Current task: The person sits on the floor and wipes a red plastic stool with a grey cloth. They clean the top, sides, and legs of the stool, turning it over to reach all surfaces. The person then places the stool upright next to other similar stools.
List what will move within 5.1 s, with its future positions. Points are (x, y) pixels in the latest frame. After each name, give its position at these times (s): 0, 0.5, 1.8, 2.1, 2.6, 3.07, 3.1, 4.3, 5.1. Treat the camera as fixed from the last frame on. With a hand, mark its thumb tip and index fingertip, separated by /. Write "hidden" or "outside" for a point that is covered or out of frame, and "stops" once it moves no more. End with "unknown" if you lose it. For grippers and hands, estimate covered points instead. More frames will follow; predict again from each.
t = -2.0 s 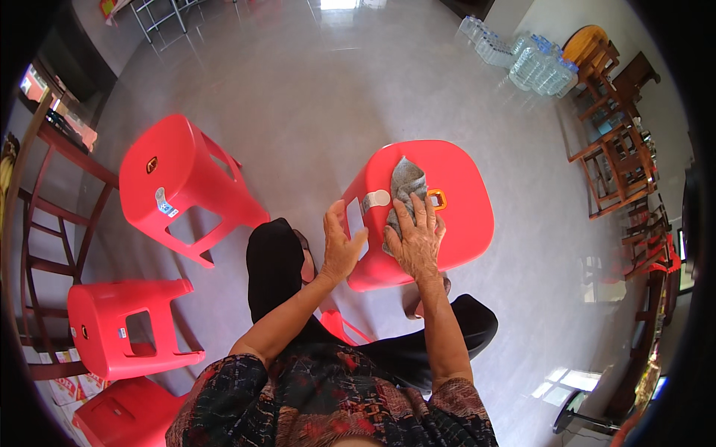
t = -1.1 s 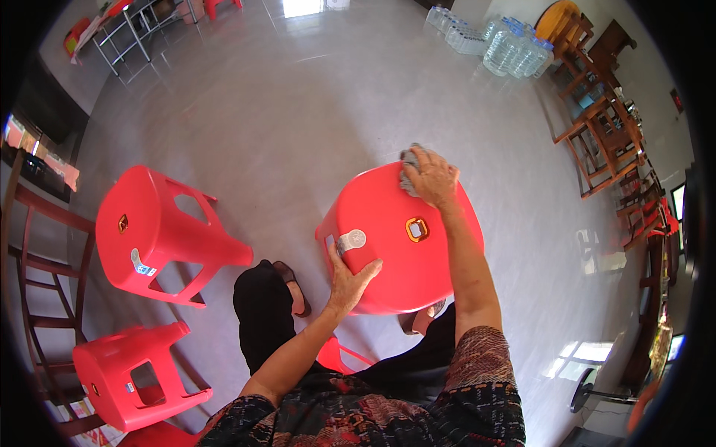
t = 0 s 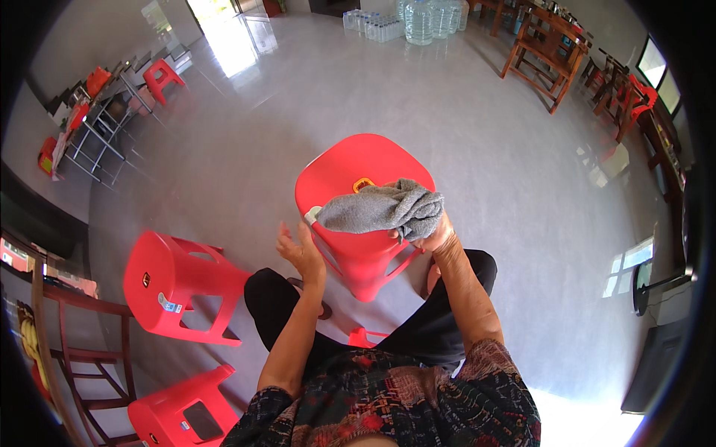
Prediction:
grey cloth: (386, 210) (352, 211) (383, 200) (375, 206) (371, 208) (380, 212) (381, 213) (395, 122) (345, 194)
left hand: (317, 226)/(287, 222) (285, 178)/(292, 188) (353, 231)/(354, 229) (357, 259)/(362, 256) (353, 267)/(358, 256) (357, 275)/(350, 262) (355, 273)/(348, 260) (320, 124)/(318, 118) (344, 247)/(334, 229)
right hand: (405, 195)/(386, 188) (411, 188)/(400, 188) (438, 209)/(444, 195) (418, 194)/(423, 178) (414, 218)/(418, 201) (403, 294)/(401, 281) (403, 294)/(401, 281) (457, 149)/(457, 142) (340, 218)/(338, 189)

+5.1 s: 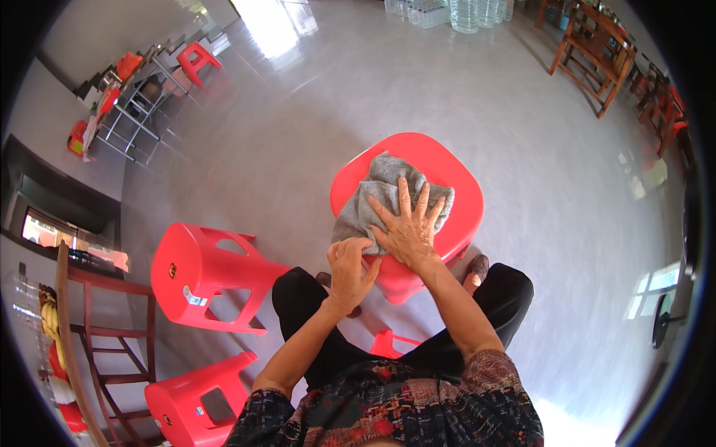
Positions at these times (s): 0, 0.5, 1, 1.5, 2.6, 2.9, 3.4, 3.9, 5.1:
grey cloth: (386, 201) (409, 153) (366, 193) (424, 147) (457, 194) (494, 188) (477, 175) (503, 199) (380, 237)
red plastic stool: (406, 212) (410, 216) (413, 211) (410, 213) (405, 214) (416, 211) (410, 214) (428, 225) (426, 268)
left hand: (380, 260)/(370, 241) (404, 292)/(401, 262) (405, 291)/(401, 260) (405, 291)/(401, 260) (407, 249)/(393, 223) (408, 251)/(393, 225) (360, 211)/(364, 213) (381, 226)/(365, 223) (422, 318)/(390, 274)
right hand: (378, 227)/(378, 195) (414, 169)/(399, 148) (361, 222)/(361, 194) (420, 163)/(427, 140) (460, 209)/(469, 194) (482, 209)/(478, 203) (481, 179)/(470, 182) (503, 205)/(492, 198) (385, 248)/(383, 240)

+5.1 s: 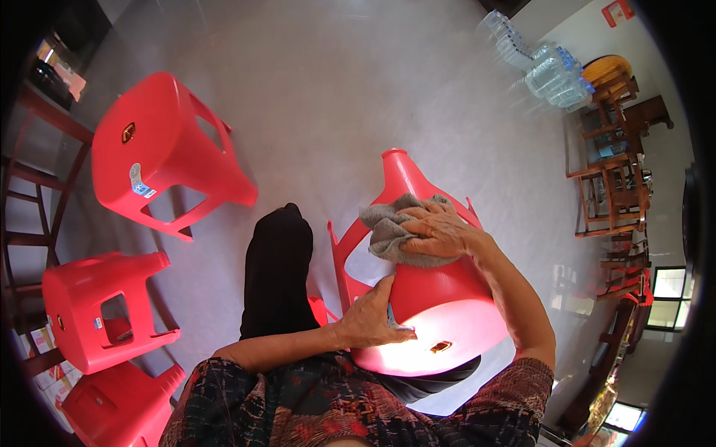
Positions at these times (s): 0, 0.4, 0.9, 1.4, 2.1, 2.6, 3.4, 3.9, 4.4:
grey cloth: (403, 231) (412, 182) (494, 258) (482, 296) (450, 202) (462, 215) (438, 246) (428, 280) (428, 239)
red plastic stool: (416, 279) (415, 264) (427, 270) (417, 288) (370, 254) (362, 248) (348, 234) (348, 222) (338, 216)
left hand: (414, 336)/(396, 274) (402, 326)/(391, 267) (389, 319)/(381, 261) (357, 295)/(347, 235) (282, 248)/(273, 221) (270, 230)/(269, 212) (247, 209)/(257, 192) (244, 198)/(257, 188) (232, 197)/(238, 180)
right hand: (406, 248)/(401, 234) (417, 195)/(415, 198) (490, 258)/(484, 261) (477, 316)/(476, 299) (444, 213)/(439, 206) (453, 227)/(447, 220) (431, 250)/(427, 246) (415, 289)/(419, 280) (429, 238)/(422, 238)

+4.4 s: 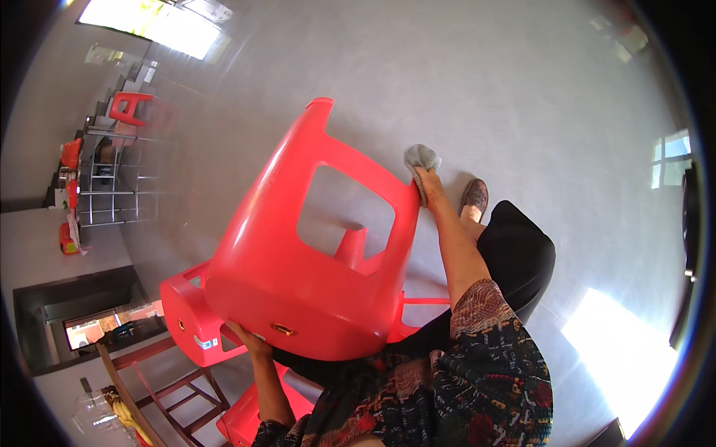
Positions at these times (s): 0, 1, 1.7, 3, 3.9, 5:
grey cloth: (421, 163) (386, 243) (275, 214) (333, 293) (308, 199) (386, 213)
red plastic stool: (313, 246) (302, 243) (330, 261) (282, 274) (303, 269) (303, 269)
left hand: (225, 318)/(231, 300) (231, 308)/(240, 289) (257, 320)/(256, 305) (365, 347)/(328, 310) (388, 338)/(360, 312) (382, 326)/(346, 293)
right hand: (417, 164)/(417, 167) (372, 281)/(375, 250) (290, 228)/(294, 214) (358, 316)/(326, 293) (330, 213)/(311, 199) (387, 229)/(394, 206)

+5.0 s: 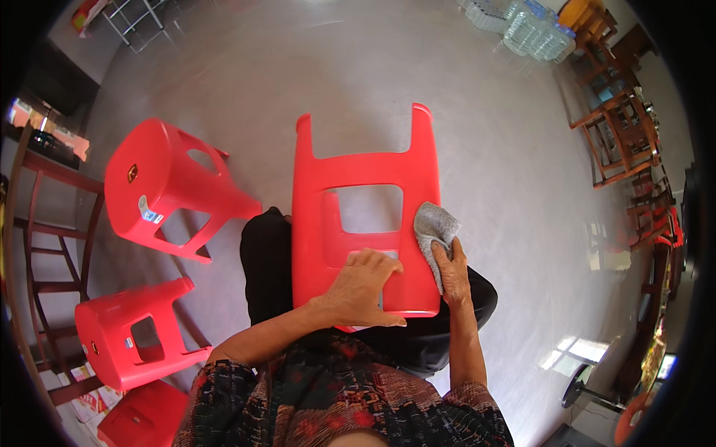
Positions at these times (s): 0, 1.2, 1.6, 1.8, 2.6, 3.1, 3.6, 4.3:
grey cloth: (434, 232) (426, 178) (344, 202) (349, 161) (349, 194) (363, 263) (358, 275) (447, 260)
red plastic stool: (365, 223) (383, 226) (380, 220) (378, 219) (383, 220) (382, 228) (386, 225) (373, 218)
left hand: (396, 308)/(396, 265) (343, 238)/(345, 257) (348, 245)/(347, 258) (352, 246)/(348, 263) (328, 237)/(343, 240) (333, 237)/(352, 240) (336, 221)/(349, 227) (325, 174)/(340, 180)
right hand: (434, 243)/(436, 232) (422, 193)/(435, 181) (351, 229)/(341, 211) (346, 184)/(336, 167) (340, 216)/(340, 207) (356, 289)/(360, 266) (349, 300)/(356, 280) (448, 267)/(431, 256)

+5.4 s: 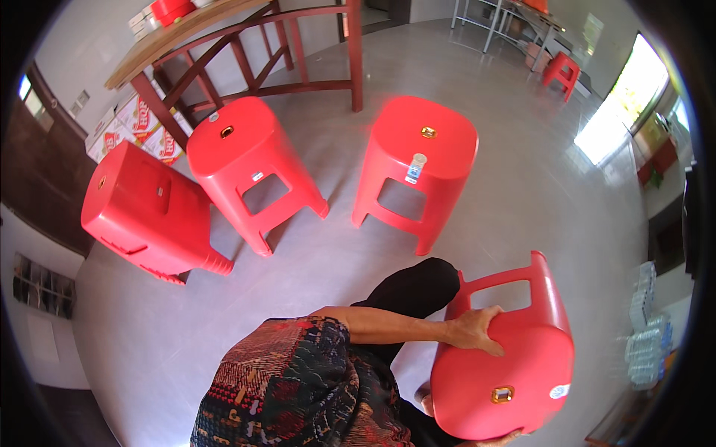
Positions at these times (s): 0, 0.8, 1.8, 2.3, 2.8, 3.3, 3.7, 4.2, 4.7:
grey cloth: hidden hidden (357, 22) (351, 49) (296, 71) (271, 91) (330, 127) (408, 155) (460, 160)
red plastic stool: (501, 355) (481, 129) (194, 124) (214, 111) (205, 106) (217, 128) (232, 147) (241, 157) (243, 166)
left hand: (497, 354)/(503, 318) (510, 407)/(500, 177) (144, 141)/(160, 136) (153, 100)/(165, 101) (140, 109)/(151, 107) (157, 144)/(172, 141) (177, 150)/(184, 152) (179, 152)/(185, 156) (173, 163)/(178, 169)
right hand: (522, 423)/(528, 407) (642, 273)/(633, 226) (370, 42)/(337, 52) (350, 54)/(338, 63) (282, 68)/(289, 70) (261, 93)/(268, 92) (322, 129)/(328, 128) (403, 176)/(413, 164) (454, 160)/(463, 165)

